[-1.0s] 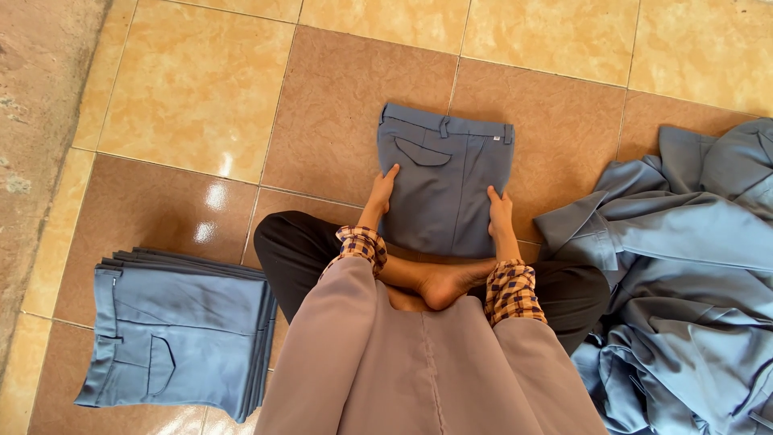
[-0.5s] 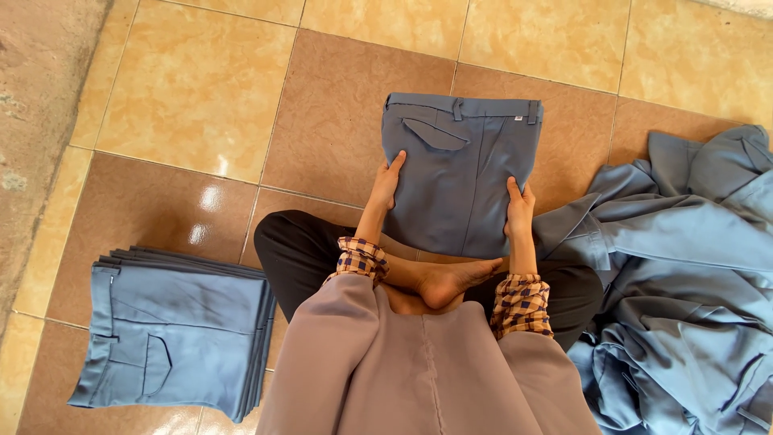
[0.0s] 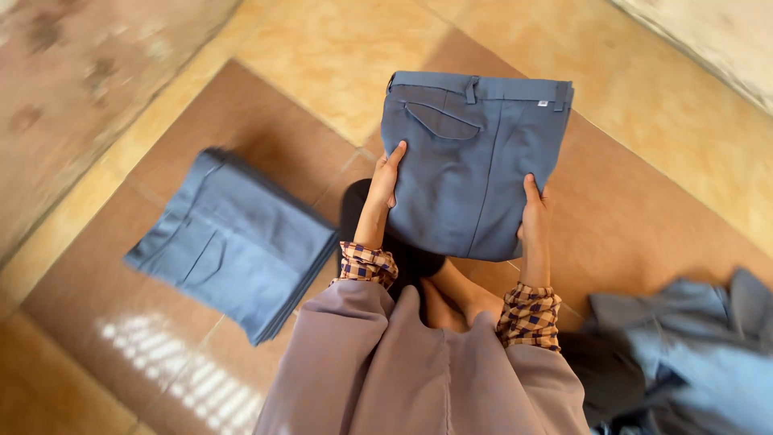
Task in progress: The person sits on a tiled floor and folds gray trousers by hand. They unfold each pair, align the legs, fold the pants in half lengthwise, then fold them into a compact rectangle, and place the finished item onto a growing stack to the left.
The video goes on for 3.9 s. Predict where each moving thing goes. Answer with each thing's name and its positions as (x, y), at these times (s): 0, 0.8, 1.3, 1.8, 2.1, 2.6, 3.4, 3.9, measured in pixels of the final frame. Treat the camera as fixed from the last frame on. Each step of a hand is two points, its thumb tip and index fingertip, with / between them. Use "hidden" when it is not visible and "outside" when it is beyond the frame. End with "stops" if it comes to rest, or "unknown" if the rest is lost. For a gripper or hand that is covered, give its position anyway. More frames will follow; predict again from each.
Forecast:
folded gray trousers: (471, 167) (220, 234) (251, 236) (229, 248) stops
left hand: (404, 141)/(404, 142) (167, 274)/(180, 269) (222, 274)/(213, 285) (244, 245)/(203, 249) (251, 237)/(222, 241) (253, 236)/(223, 240) (341, 174)/(312, 159) (477, 179)/(462, 151)
right hand: (528, 173)/(537, 166) (252, 189)/(250, 177) (301, 199)/(305, 195) (242, 249)/(233, 220) (256, 247)/(243, 227) (260, 246)/(246, 225) (348, 185)/(349, 152) (483, 189)/(501, 160)

